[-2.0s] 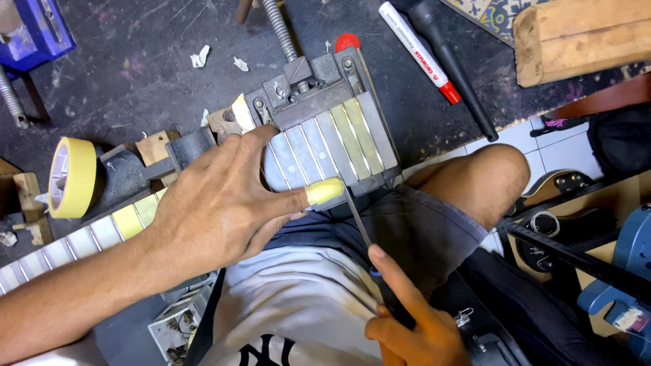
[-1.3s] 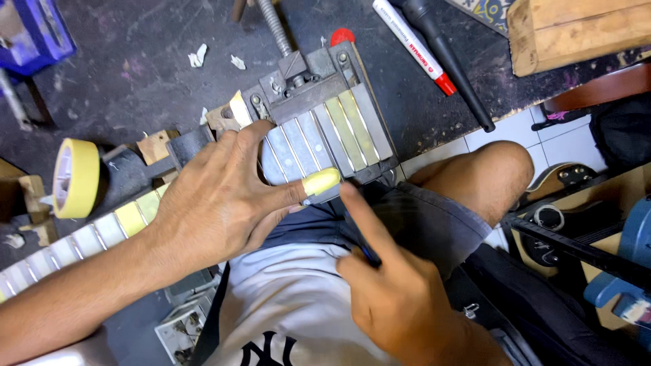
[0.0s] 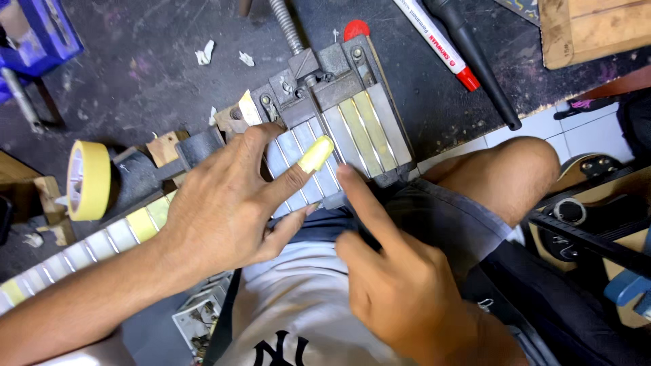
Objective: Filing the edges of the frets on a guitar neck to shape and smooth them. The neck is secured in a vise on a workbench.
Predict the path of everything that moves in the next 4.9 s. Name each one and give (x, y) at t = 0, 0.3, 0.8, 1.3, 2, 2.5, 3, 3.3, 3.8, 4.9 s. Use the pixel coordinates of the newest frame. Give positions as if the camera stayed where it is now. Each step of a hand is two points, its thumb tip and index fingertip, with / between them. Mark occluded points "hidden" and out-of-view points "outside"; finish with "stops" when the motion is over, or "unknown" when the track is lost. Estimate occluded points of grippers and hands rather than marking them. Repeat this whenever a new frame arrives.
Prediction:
fret file with black and blue handle: (344, 181) (375, 239) (345, 179) (353, 183) (387, 244) (380, 226) (376, 227) (376, 236) stops
left hand: (308, 207)/(314, 156) (306, 205)/(318, 181) (308, 205)/(323, 157) (312, 208)/(318, 158) (308, 205)/(308, 186) (308, 199)/(310, 183) (308, 208)/(312, 184) (303, 206)/(311, 183) (304, 211)/(317, 179) (305, 209)/(313, 184)
right hand: (373, 259)/(368, 278) (384, 290)/(377, 317) (375, 253)/(369, 275) (378, 257)/(370, 268) (410, 304)/(395, 331) (396, 283)/(385, 308) (395, 290)/(383, 312) (392, 303)/(385, 320) (383, 310)/(370, 318) (387, 303)/(375, 304)

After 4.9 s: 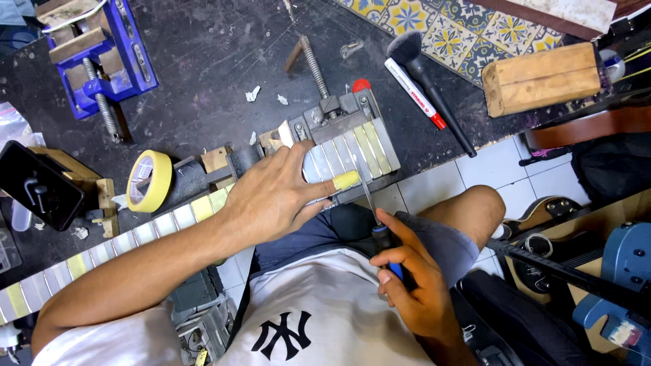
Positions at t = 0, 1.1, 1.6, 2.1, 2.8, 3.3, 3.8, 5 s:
fret file with black and blue handle: (376, 222) (372, 204) (371, 190) (383, 236) (370, 190) (376, 206) (367, 189) (380, 227)
left hand: (327, 203)/(334, 185) (330, 203)/(338, 187) (331, 201)/(330, 188) (330, 202)/(328, 199) (330, 200)/(332, 193) (329, 202)/(329, 200) (335, 200)/(333, 187) (334, 200)/(336, 178)
right hand: (387, 269)/(377, 271) (388, 244)/(372, 255) (386, 232)/(373, 241) (397, 277)/(383, 284) (384, 229)/(374, 240) (396, 245)/(381, 259) (387, 236)/(374, 247) (393, 260)/(383, 272)

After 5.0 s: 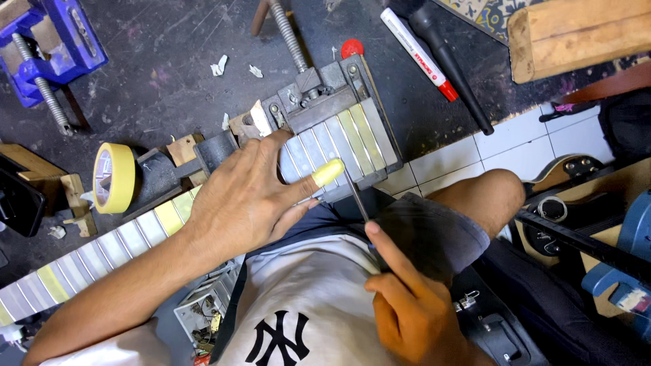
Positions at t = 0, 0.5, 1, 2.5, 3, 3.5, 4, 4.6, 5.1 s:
fret file with black and blue handle: (369, 232) (375, 241) (378, 242) (376, 239) (376, 239) (373, 227) (375, 201) (376, 237) (374, 232)
left hand: (316, 199)/(317, 172) (315, 198)/(316, 183) (315, 199)/(312, 182) (315, 198)/(315, 184) (318, 202)/(318, 182) (316, 206)/(313, 190) (318, 209)/(314, 191) (311, 198)/(320, 191) (316, 197)/(318, 186)
right hand: (383, 273)/(373, 286) (394, 284)/(383, 298) (397, 281)/(385, 304) (398, 276)/(383, 292) (398, 284)/(387, 302) (395, 274)/(389, 295) (395, 247)/(390, 269) (395, 281)/(378, 293) (391, 280)/(379, 292)

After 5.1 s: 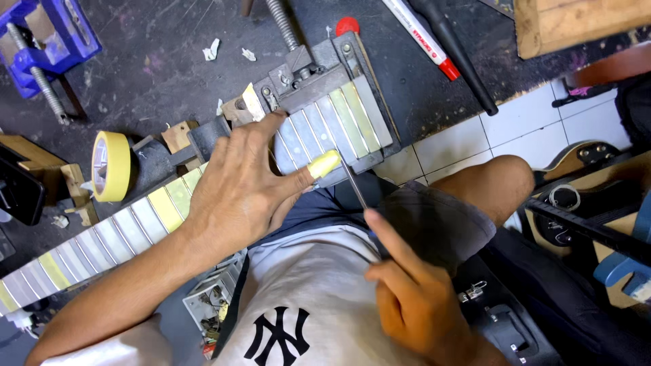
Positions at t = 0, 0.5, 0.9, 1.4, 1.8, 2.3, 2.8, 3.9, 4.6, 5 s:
fret file with black and blue handle: (368, 219) (373, 220) (359, 191) (378, 183) (370, 214) (371, 223) (370, 223) (363, 209) (353, 191) (353, 192)
left hand: (309, 182)/(311, 171) (311, 184)/(312, 175) (309, 179)/(309, 169) (306, 184)/(308, 147) (312, 192)/(301, 184) (309, 183)/(311, 174) (308, 181)/(306, 170) (307, 179)/(315, 160) (306, 179)/(316, 144) (306, 183)/(306, 157)
right hand: (386, 267)/(373, 279) (389, 266)/(380, 292) (383, 241)/(376, 266) (382, 229)/(366, 242) (385, 256)/(393, 223) (384, 266)/(386, 235) (377, 260)/(382, 226) (374, 250)/(380, 214) (359, 236)/(366, 195) (360, 241)/(358, 201)

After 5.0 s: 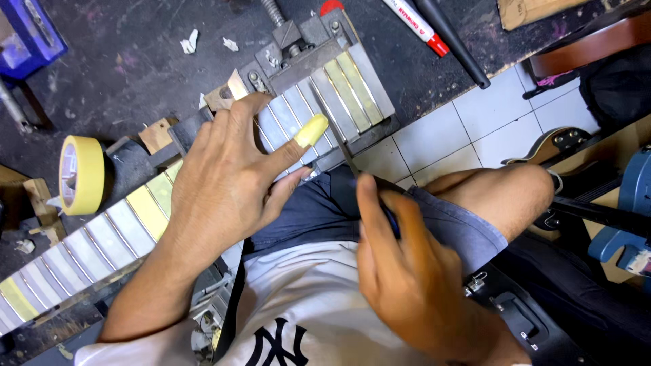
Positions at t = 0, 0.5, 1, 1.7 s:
fret file with black and blue handle: (354, 170) (356, 176) (359, 184) (360, 171)
left hand: (301, 169)/(299, 140) (300, 171)/(307, 128) (305, 168)/(299, 165) (306, 164)/(304, 152)
right hand: (366, 223)/(361, 178) (376, 231)/(361, 188) (381, 231)/(364, 191) (375, 224)/(374, 183)

